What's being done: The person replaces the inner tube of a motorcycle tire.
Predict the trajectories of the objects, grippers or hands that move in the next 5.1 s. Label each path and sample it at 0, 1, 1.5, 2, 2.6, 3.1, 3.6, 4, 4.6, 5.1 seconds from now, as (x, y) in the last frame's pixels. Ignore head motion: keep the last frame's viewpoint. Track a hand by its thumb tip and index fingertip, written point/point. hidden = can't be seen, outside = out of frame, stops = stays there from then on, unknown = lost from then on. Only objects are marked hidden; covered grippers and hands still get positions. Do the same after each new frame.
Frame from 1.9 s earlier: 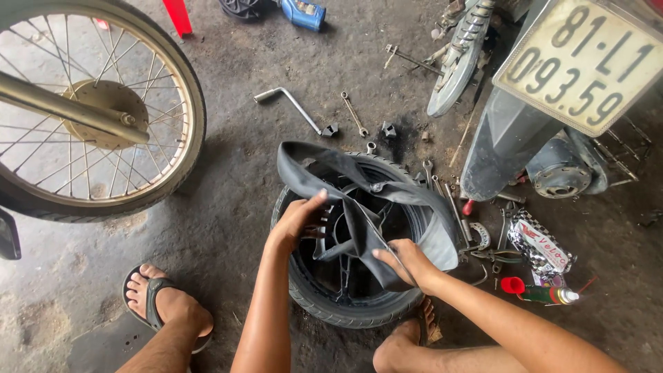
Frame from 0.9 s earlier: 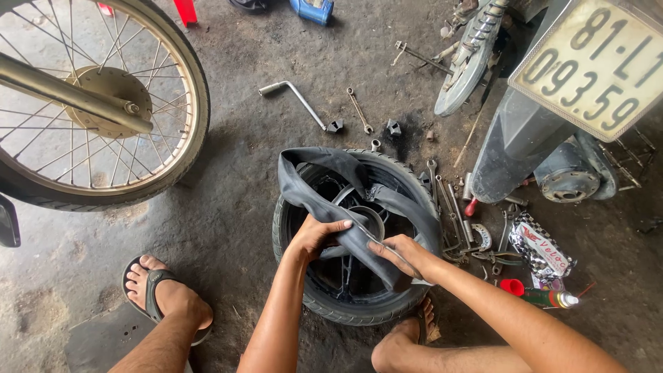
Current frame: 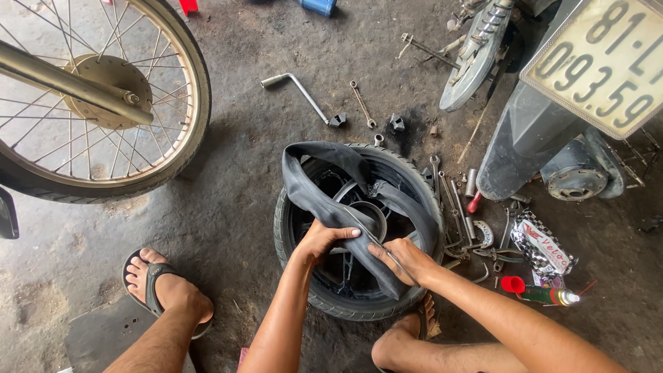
left hand: (357, 232)/(346, 213) (348, 229)/(346, 224) (356, 239)/(350, 224) (358, 243)/(354, 231) (360, 248)/(357, 235) (327, 212)/(336, 215) (351, 233)/(348, 218) (353, 236)/(348, 220) (356, 243)/(354, 229) (339, 223)/(336, 216)
right hand: (369, 247)/(390, 273) (370, 254)/(392, 268) (373, 251)/(394, 270) (372, 249)/(393, 270) (369, 249)/(393, 269) (369, 251)/(397, 261) (369, 251)/(395, 265) (368, 253)/(397, 268) (366, 254)/(393, 266) (369, 254)/(400, 266)

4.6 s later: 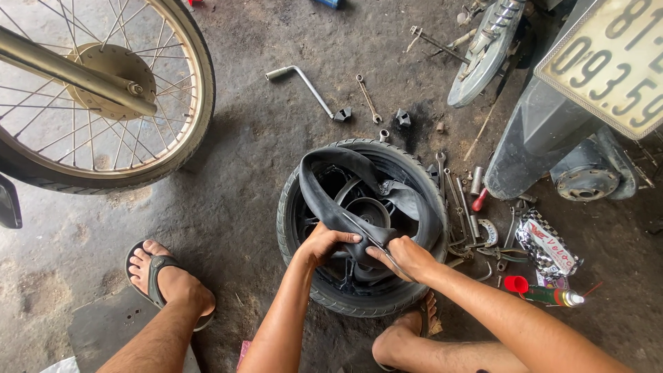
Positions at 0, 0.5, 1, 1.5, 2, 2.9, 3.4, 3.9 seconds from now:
gray rubber inner tube: (340, 218) (341, 213) (340, 212) (342, 211) (343, 214) (345, 217) (349, 231) (348, 224)
left hand: (358, 240)/(357, 225) (342, 220)/(338, 213) (347, 224)/(346, 210) (352, 227)/(352, 202) (356, 231)/(355, 204) (358, 240)/(359, 208) (347, 229)/(347, 211) (332, 192)/(332, 194)
right hand: (369, 251)/(395, 263) (371, 251)/(402, 264) (369, 248)/(398, 264) (369, 247)/(401, 268) (369, 244)/(376, 247) (365, 243)/(365, 236) (363, 251)/(378, 265) (372, 261)/(368, 263)

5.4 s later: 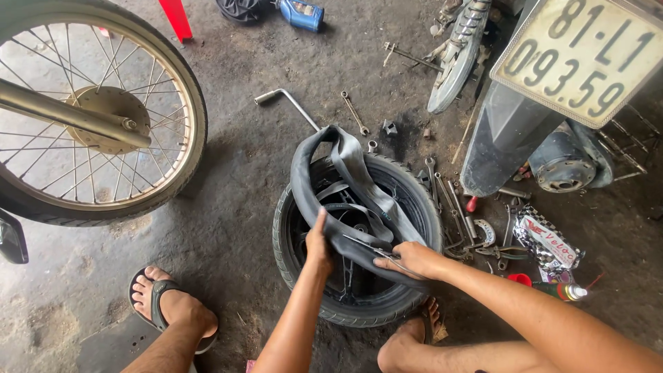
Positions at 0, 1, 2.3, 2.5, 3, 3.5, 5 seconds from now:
gray rubber inner tube: (337, 228) (336, 221) (331, 217) (333, 222) (333, 223) (331, 222) (307, 217)
metal scissors: (381, 253) (387, 249) (381, 251) (382, 255) (379, 254) (379, 257) (353, 260)
left hand: (322, 211)/(333, 219) (363, 240)/(360, 230) (348, 228)/(348, 233) (347, 235)/(343, 237) (354, 239)/(351, 237) (353, 241)/(353, 238) (319, 230)/(318, 231)
right hand: (377, 263)/(400, 270) (381, 252)/(408, 272) (372, 258)/(400, 274) (372, 258)/(400, 276) (368, 254)/(373, 258) (367, 253)/(371, 266) (349, 265)/(376, 283)

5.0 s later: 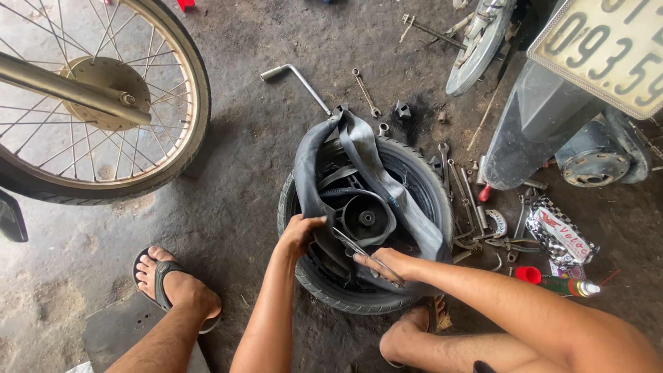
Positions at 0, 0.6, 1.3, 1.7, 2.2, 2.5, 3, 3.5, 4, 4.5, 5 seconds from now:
gray rubber inner tube: (314, 204) (304, 193) (306, 204) (308, 203) (312, 197) stops
metal scissors: (360, 251) (351, 248) (345, 207) (345, 198) (345, 255) (348, 243) (347, 248) (342, 236) stops
left hand: (325, 219)/(325, 218) (312, 201)/(310, 207) (320, 223)/(313, 216) (320, 219)/(316, 214) (319, 211)/(318, 205) (325, 215)/(311, 199) (314, 215)/(313, 207) (319, 209)/(309, 206) (311, 207)/(310, 196) (322, 215)/(316, 199) (321, 210)/(315, 208)
right hand: (356, 256)/(383, 275) (345, 254)/(363, 271) (332, 233)/(341, 225) (341, 221)/(356, 217) (338, 260)/(349, 276) (341, 248)/(355, 264) (350, 253)/(358, 274) (338, 233)/(341, 254) (331, 236)/(331, 259) (329, 231)/(342, 251) (329, 235)/(344, 255)

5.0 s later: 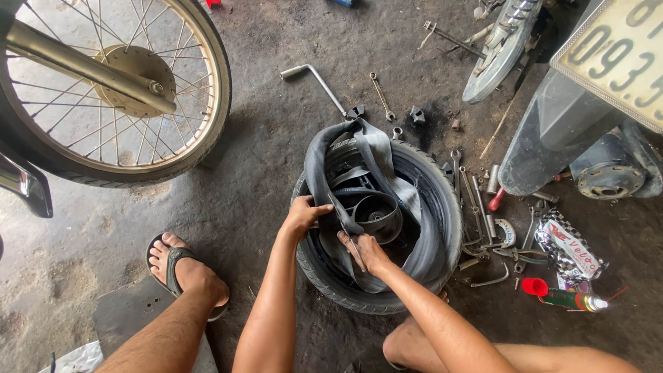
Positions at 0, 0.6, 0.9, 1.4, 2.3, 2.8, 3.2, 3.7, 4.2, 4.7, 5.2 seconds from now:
gray rubber inner tube: (322, 195) (322, 197) (320, 192) (322, 196) (316, 187) (317, 190) (320, 187) (322, 182) (321, 182) (318, 180) (323, 186)
metal scissors: (349, 237) (349, 238) (346, 245) (349, 239) (341, 259) (346, 255) (350, 245) (357, 234) (359, 229) stops
left hand: (332, 208)/(326, 206) (333, 214)/(329, 207) (328, 204)/(323, 203) (333, 211)/(331, 206) (322, 200)/(317, 200) (322, 207)/(315, 183) (328, 197)/(324, 190) (333, 196)/(324, 187) (331, 198)/(320, 175) (328, 197)/(319, 169) (332, 205)/(325, 178)
right hand: (340, 233)/(353, 254) (339, 235)/(344, 238) (337, 243)/(350, 263) (340, 234)/(348, 256) (333, 255)/(341, 257) (336, 249)/(347, 263) (343, 242)/(346, 265) (351, 231)/(349, 253) (353, 224)/(351, 243) (350, 220)/(354, 238) (344, 221)/(353, 243)

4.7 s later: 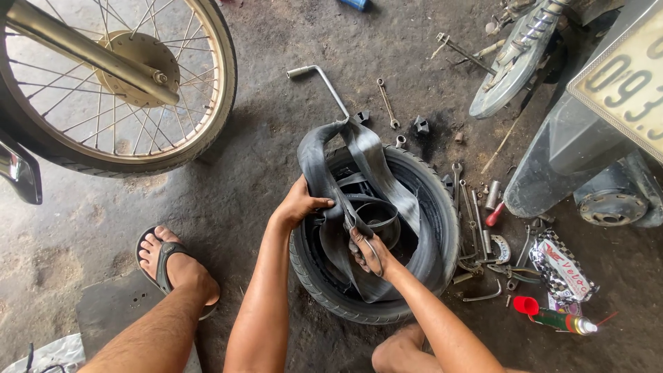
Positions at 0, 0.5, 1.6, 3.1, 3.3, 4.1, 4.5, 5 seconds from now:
gray rubber inner tube: (323, 185) (328, 192) (334, 197) (320, 189) (330, 191) (341, 193) stops
metal scissors: (359, 233) (357, 236) (358, 243) (352, 279) (355, 270) (364, 243) (364, 252) (363, 247)
left hand: (332, 203)/(324, 174) (336, 212)/(330, 183) (342, 226)/(340, 191) (327, 199)/(320, 199) (334, 196)/(332, 194) (347, 215)/(346, 188) (344, 214)/(342, 189) (344, 224)/(346, 191)
right hand: (353, 228)/(355, 246) (347, 228)/(354, 252) (347, 226)/(342, 232) (334, 265)/(338, 281) (345, 252)/(343, 273) (357, 230)/(352, 251) (351, 239)/(352, 242) (352, 227)/(350, 221)

